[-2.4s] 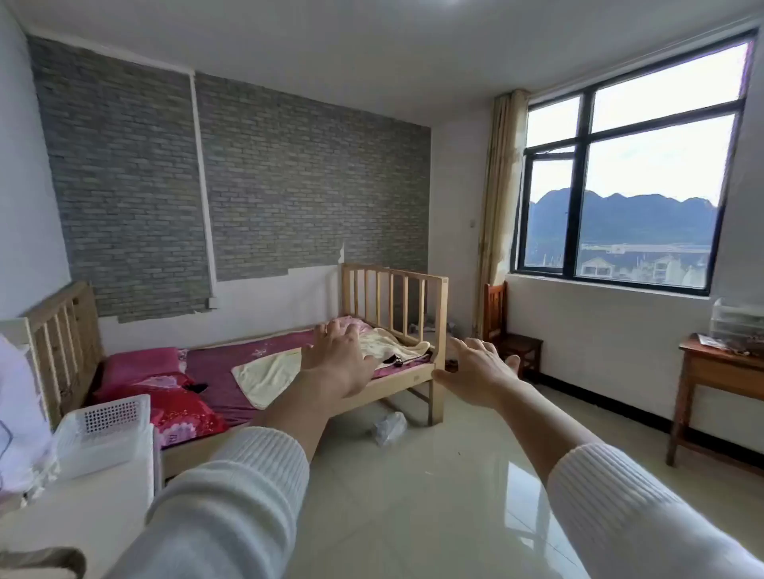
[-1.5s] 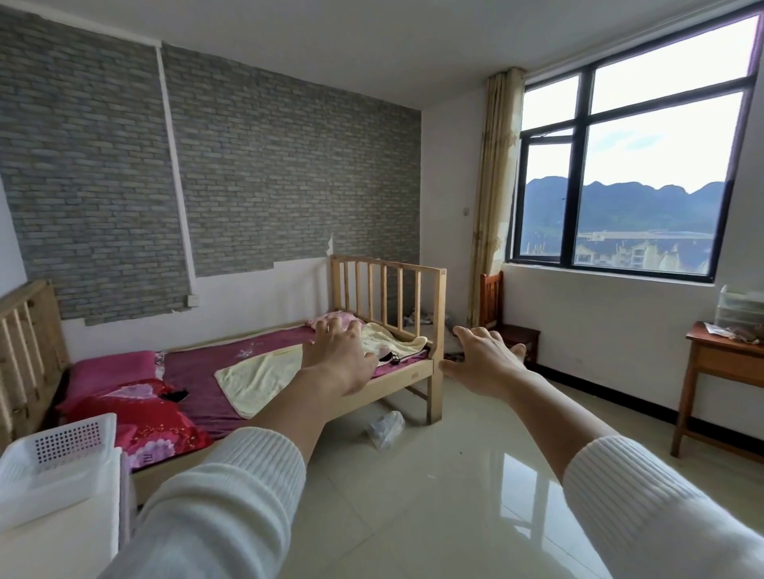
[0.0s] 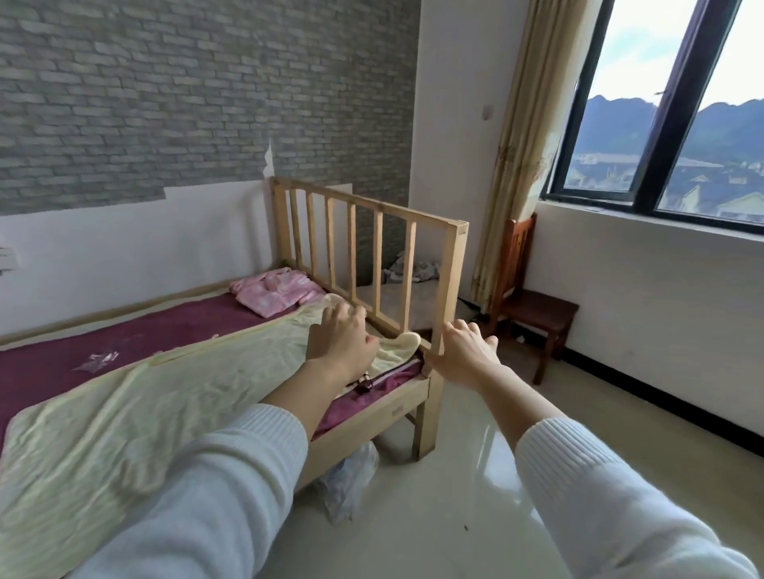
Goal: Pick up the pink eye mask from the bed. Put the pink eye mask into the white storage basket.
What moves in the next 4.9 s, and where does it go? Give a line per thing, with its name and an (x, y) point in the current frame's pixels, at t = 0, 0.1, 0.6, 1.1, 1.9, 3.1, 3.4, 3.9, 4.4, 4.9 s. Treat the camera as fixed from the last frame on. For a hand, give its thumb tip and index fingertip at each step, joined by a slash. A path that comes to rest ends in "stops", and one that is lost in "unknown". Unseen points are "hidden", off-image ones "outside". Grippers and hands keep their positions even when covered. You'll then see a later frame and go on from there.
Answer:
pink eye mask: (363, 381) (363, 381) (363, 381) (348, 379) (331, 326) (267, 348) (172, 422) outside outside hidden
left hand: (370, 333)/(362, 315) (375, 324)/(367, 310) (356, 323)/(351, 323) (339, 367)/(334, 368) (330, 317)/(327, 320) (261, 347)/(267, 360) (167, 424)/(141, 424) outside outside unknown
right hand: (424, 351)/(439, 334) (421, 339)/(433, 325) (393, 330)/(397, 327) (355, 360)/(359, 365) (348, 331)/(345, 327) (278, 323)/(270, 311) (188, 396)/(189, 395) outside outside unknown

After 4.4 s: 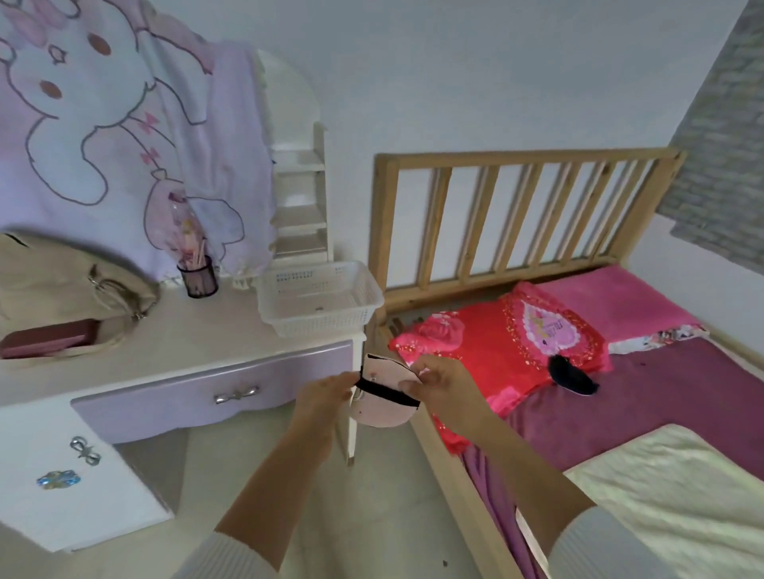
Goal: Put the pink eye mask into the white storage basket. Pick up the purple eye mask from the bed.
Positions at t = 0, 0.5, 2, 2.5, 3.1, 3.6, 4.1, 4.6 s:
pink eye mask: (386, 392) (336, 293) (306, 317) stops
purple eye mask: (572, 376) (572, 376) (572, 376) (572, 376) (578, 367) (576, 334) (558, 323) (529, 304)
left hand: (357, 380)/(359, 384) (322, 284)/(318, 282) (477, 302)/(484, 298) (536, 345)/(539, 336) (527, 363)/(530, 355) (577, 309)/(576, 321) (565, 301)/(565, 302) (529, 295)/(530, 297)
right hand: (408, 391)/(411, 390) (346, 273)/(348, 278) (511, 312)/(504, 308) (581, 373)/(574, 375) (566, 364)/(568, 358) (585, 322)/(594, 307) (597, 332)/(606, 323) (610, 310)/(621, 311)

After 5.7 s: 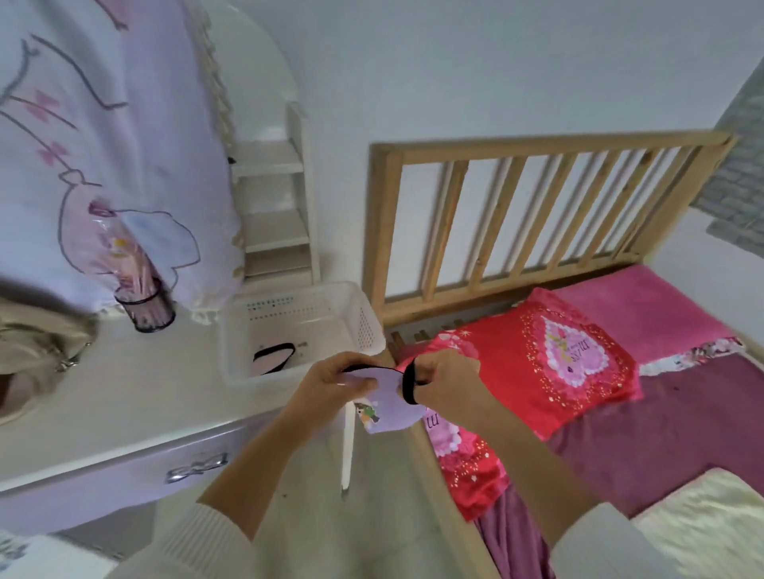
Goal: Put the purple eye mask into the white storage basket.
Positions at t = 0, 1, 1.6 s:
purple eye mask: (387, 398) (302, 335) (325, 330)
left hand: (376, 386)/(382, 369) (258, 334)/(255, 339) (287, 330)/(290, 333)
right hand: (418, 393)/(417, 397) (315, 336)/(319, 335) (343, 323)/(340, 324)

